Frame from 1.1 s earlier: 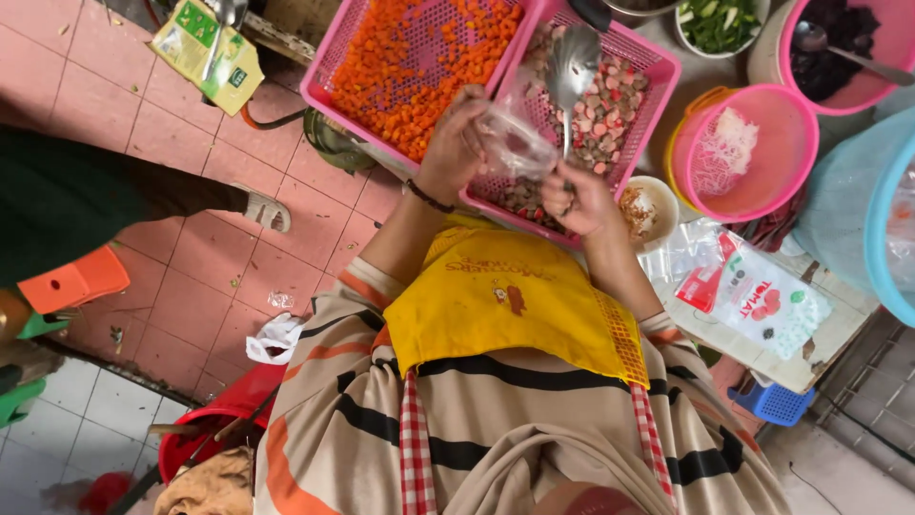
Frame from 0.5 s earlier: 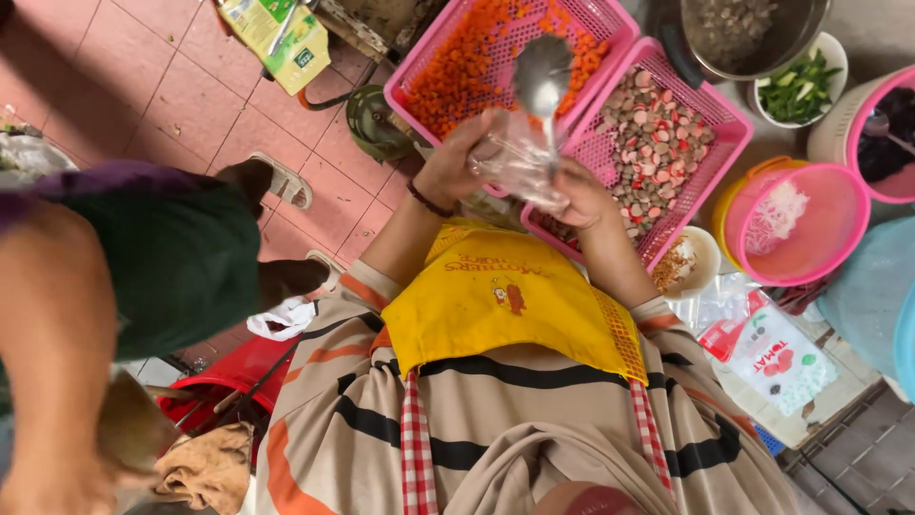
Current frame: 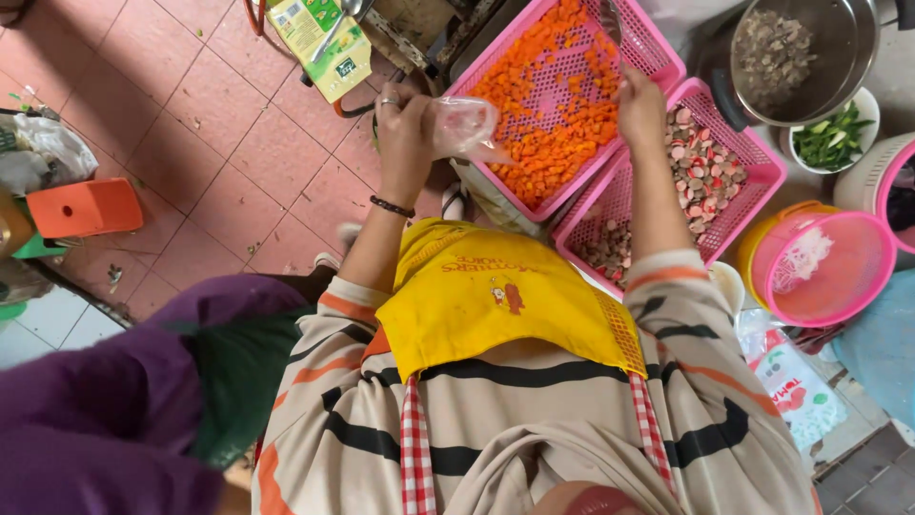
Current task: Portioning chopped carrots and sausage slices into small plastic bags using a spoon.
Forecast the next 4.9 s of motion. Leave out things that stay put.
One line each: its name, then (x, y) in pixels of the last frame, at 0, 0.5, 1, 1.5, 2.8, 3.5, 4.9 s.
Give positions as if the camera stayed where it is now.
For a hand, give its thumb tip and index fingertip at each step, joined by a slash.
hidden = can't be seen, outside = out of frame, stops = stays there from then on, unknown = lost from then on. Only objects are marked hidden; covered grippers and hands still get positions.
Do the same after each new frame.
small clear plastic bag: (463, 129) (437, 88) (487, 88) (545, 102) (516, 107) (543, 151) (560, 177)
large metal serving spoon: (612, 29) (599, 77) (526, 168) (610, 164) (529, 187) (584, 188) (604, 252)
left hand: (431, 109)/(433, 107) (421, 99)/(409, 82) (446, 90)/(462, 79) (534, 135)/(550, 104) (483, 115)/(505, 81) (522, 165)/(555, 125) (521, 188)/(564, 151)
right hand: (620, 85)/(615, 65) (613, 113)/(605, 103) (553, 184)/(544, 175) (655, 200)/(642, 179) (560, 206)/(549, 199) (615, 229)/(605, 209) (635, 276)/(624, 265)

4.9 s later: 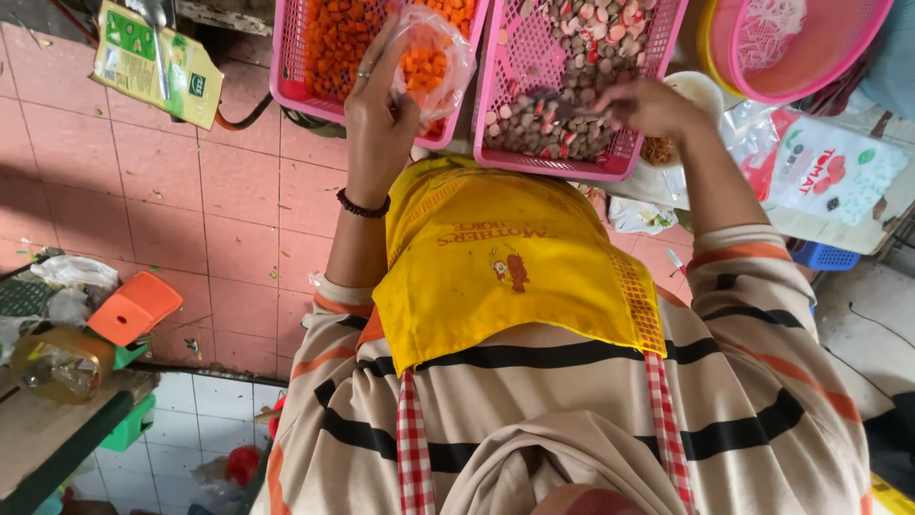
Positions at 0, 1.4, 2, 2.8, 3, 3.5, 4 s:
small clear plastic bag: (429, 64) (502, 62) (478, 42) (469, 54) (468, 58) (463, 49) (475, 69)
large metal serving spoon: (565, 109) (518, 78) outside outside outside outside (647, 83)
left hand: (400, 102)/(408, 33) (485, 90)/(469, 22) (457, 73)/(451, 7) (445, 79)/(445, 28) (444, 81)/(443, 31) (442, 75)/(442, 18) (461, 97)/(460, 34)
right hand: (611, 118)/(594, 111) (590, 121)/(564, 89) outside outside outside outside (697, 114)/(680, 95)

